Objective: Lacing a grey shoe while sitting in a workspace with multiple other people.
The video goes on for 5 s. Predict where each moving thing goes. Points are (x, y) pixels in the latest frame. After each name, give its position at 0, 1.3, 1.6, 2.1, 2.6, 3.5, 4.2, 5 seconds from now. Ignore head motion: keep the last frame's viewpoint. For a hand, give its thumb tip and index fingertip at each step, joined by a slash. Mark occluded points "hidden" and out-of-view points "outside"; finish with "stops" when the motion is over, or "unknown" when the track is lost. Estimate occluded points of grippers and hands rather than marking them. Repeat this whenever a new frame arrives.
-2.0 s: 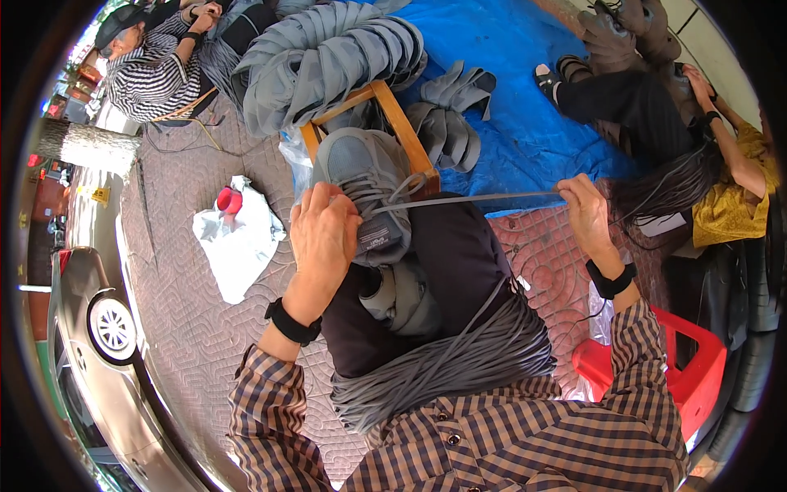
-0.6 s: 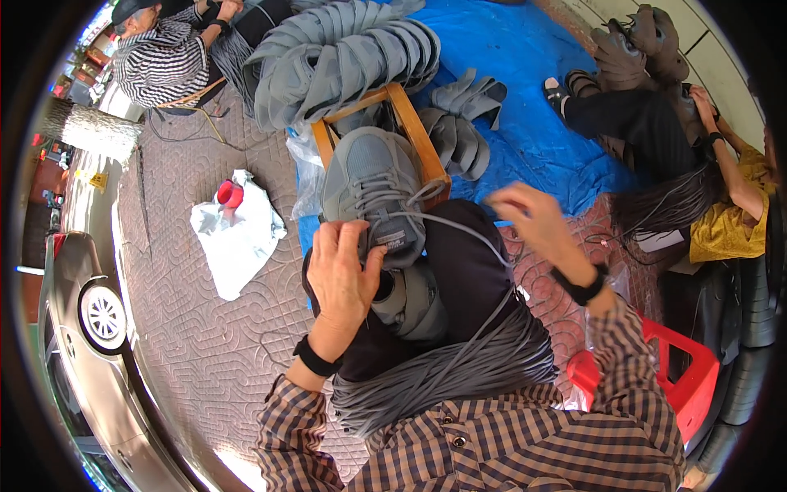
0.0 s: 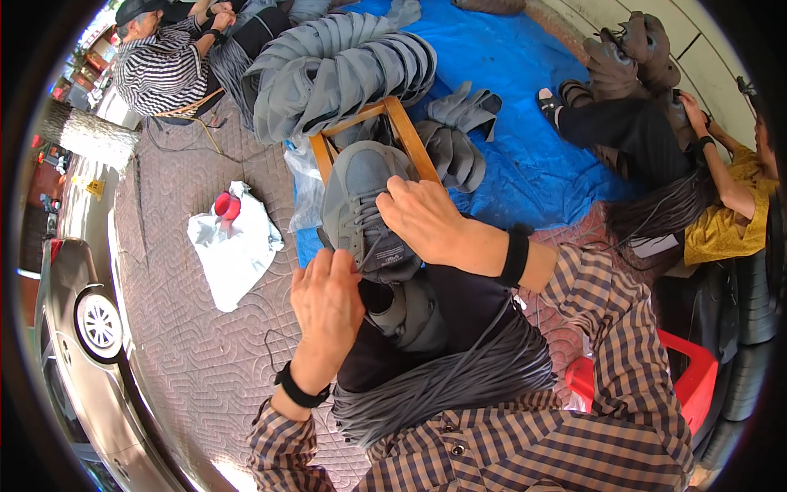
left hand: (356, 274)/(353, 270) (373, 248)/(367, 235) (357, 232)/(360, 227) (365, 253)/(366, 249) (353, 248)/(362, 237) (357, 262)/(373, 239) (351, 266)/(371, 239) (295, 359)/(295, 363)
right hand: (401, 218)/(397, 208) (407, 223)/(412, 211) (409, 235)/(412, 225) (408, 237)/(413, 227) (407, 240)/(414, 219) (414, 232)/(420, 227) (423, 233)/(433, 229) (499, 252)/(499, 254)

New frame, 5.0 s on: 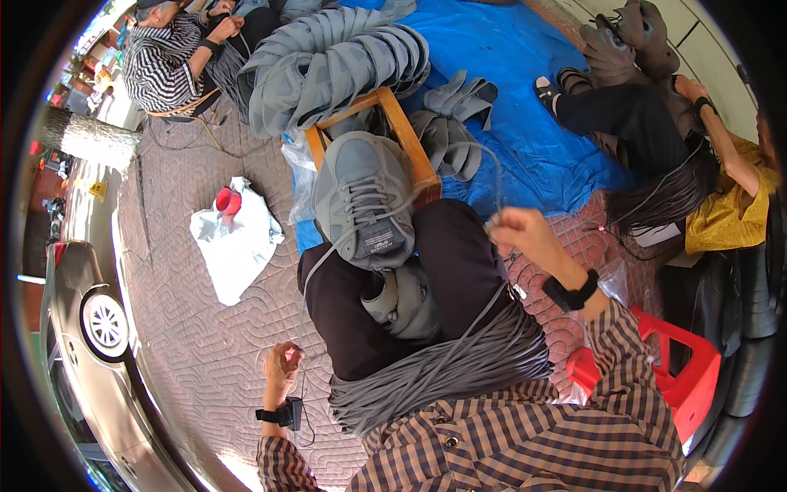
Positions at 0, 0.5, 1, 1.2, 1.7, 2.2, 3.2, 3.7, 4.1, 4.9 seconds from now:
grey shoelace: (368, 212) (371, 213) (373, 210) (372, 208) (371, 208) (371, 205) (388, 224) (385, 226) (380, 225) (388, 267)
left hand: (296, 347)/(296, 350) (325, 272)/(327, 270) (340, 227)/(333, 229) (351, 227)/(341, 226) (364, 245)/(345, 229) (354, 246)/(357, 238) (361, 221)/(367, 207) (398, 274)/(394, 261) (419, 257)/(430, 258) (405, 395)/(408, 407)
right hand: (496, 238)/(495, 240) (403, 214)/(406, 200) (406, 215)/(411, 206) (405, 218)/(412, 212) (403, 227)/(411, 206) (420, 228)/(408, 222) (396, 274)/(397, 283) (427, 212)/(427, 205) (404, 210)/(402, 204) (446, 345)/(461, 332)

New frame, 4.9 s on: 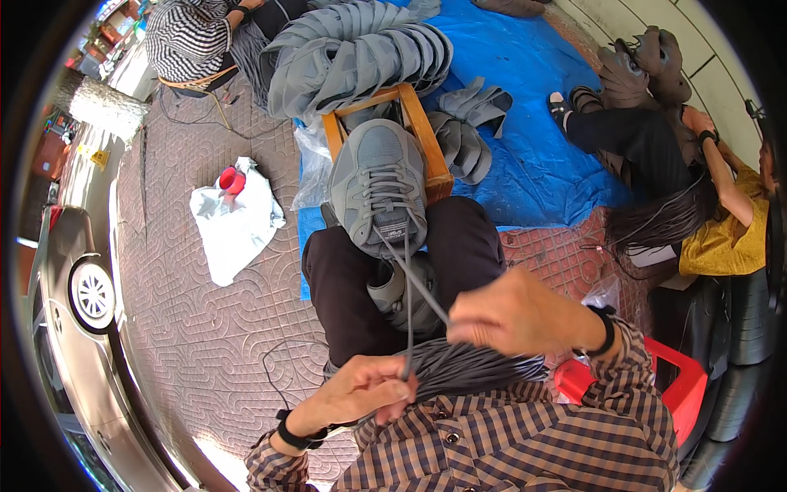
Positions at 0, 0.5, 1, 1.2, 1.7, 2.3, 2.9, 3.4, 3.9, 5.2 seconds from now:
grey shoe upper: (380, 187) (380, 187) (380, 187) (380, 187) (380, 187) (380, 187) (380, 187) (385, 198) (383, 195) (408, 302)
grey shoelace: (401, 252) (401, 296) (373, 146) (372, 126) (387, 147) (402, 210) (392, 279) (378, 250) (377, 226) hidden
left hand: (408, 384)/(408, 398) (457, 374)/(479, 387) (452, 322)/(465, 301) (444, 280)/(465, 251) (389, 226)/(389, 218) (393, 215)/(409, 212) (390, 319)/(399, 325) (305, 267)/(305, 245) (400, 297)/(390, 286) (386, 284)/(389, 267)
right hand: (452, 334)/(466, 323) (416, 282)/(389, 263) (389, 32)/(376, 51) (380, 15)/(365, 36) (413, 87)/(407, 109) (410, 212)/(412, 228) (424, 262)/(422, 271) (343, 178)/(350, 161) (421, 184)/(424, 181) (407, 209)/(384, 159)

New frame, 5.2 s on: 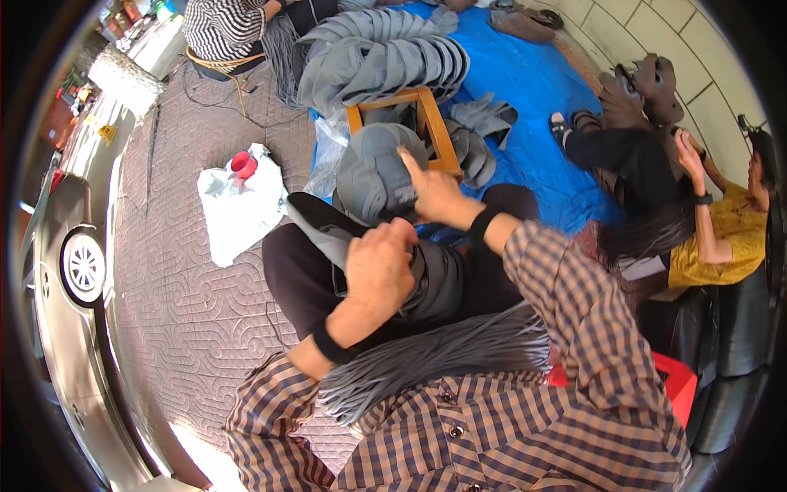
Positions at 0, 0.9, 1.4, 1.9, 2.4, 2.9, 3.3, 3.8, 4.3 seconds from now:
grey shoe upper: (424, 271) (439, 250) (439, 250) hidden hidden hidden hidden hidden hidden
nested stack of laced grey shoe uppers: (412, 273) (425, 257) stops
grey shoe upper with labelled tongue: (381, 175) (391, 166) (425, 149) (416, 168) stops
grey shoelace: hidden hidden hidden hidden hidden (431, 311) (438, 313) (409, 167) (417, 169)
left hand: (402, 258)/(406, 241) (390, 198)/(349, 162) (430, 196)/(382, 154) (381, 195)/(364, 189) (395, 192)/(372, 172) (421, 326)/(422, 313) (433, 330)/(430, 322) (256, 217)/(259, 219) (224, 226)/(226, 228)
right hand: (422, 199)/(408, 150) (399, 198)/(409, 178) (446, 180)/(467, 157) (454, 181)/(451, 158) (447, 195)/(429, 172) (448, 319)/(444, 309) (450, 312)/(450, 306) (558, 145)/(544, 144) (552, 149)/(544, 145)

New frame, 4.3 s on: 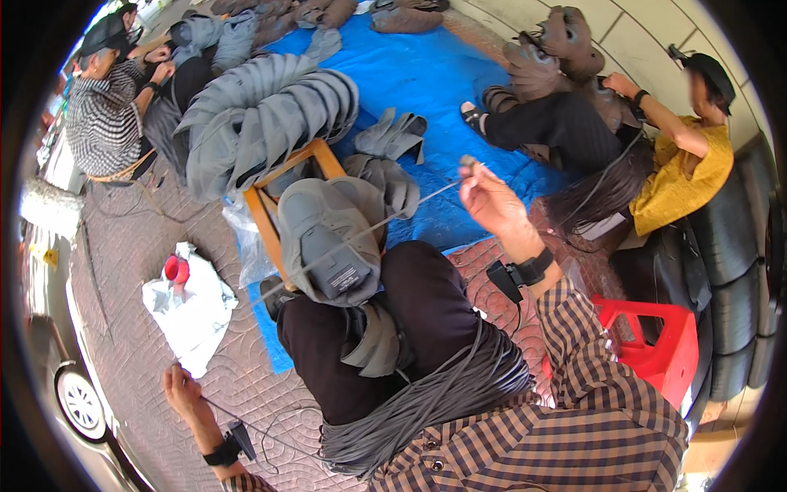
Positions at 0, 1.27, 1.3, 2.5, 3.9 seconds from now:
grey shoelace: (332, 251) (330, 269) stops
left hand: (181, 363)/(185, 364) (309, 236)/(285, 223) stops
right hand: (473, 166)/(462, 163) (330, 226)/(331, 222) (329, 225)/(330, 221) (331, 220)/(330, 215) (324, 224)/(323, 218)

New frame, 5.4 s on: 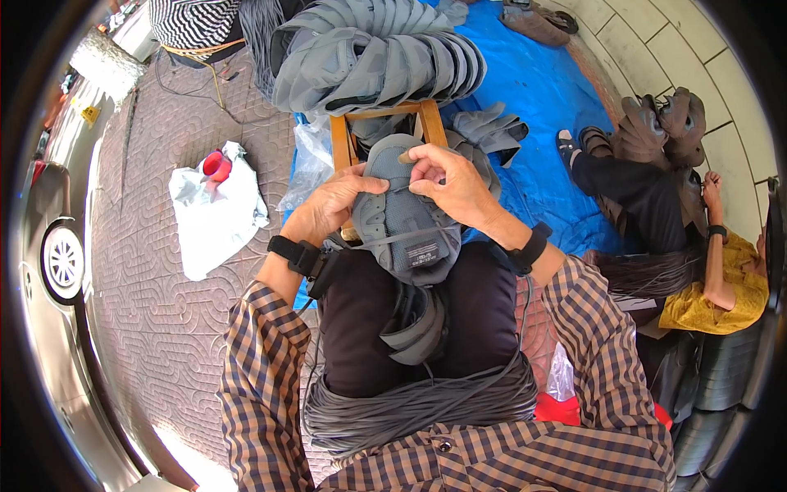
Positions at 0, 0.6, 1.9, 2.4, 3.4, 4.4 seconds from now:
grey shoelace: (400, 236) (400, 237) (388, 242) (379, 215) (408, 195) (381, 195)
left hand: (390, 185)/(395, 172) (392, 186)/(397, 172) (376, 182)/(365, 164) (372, 194)/(375, 193) (392, 189)/(392, 187) (373, 194)/(375, 171)
right hand: (415, 187)/(410, 164) (414, 189)/(409, 164) (441, 193)/(440, 162) (429, 199)/(425, 167) (428, 197)/(425, 170) (424, 193)/(406, 170)

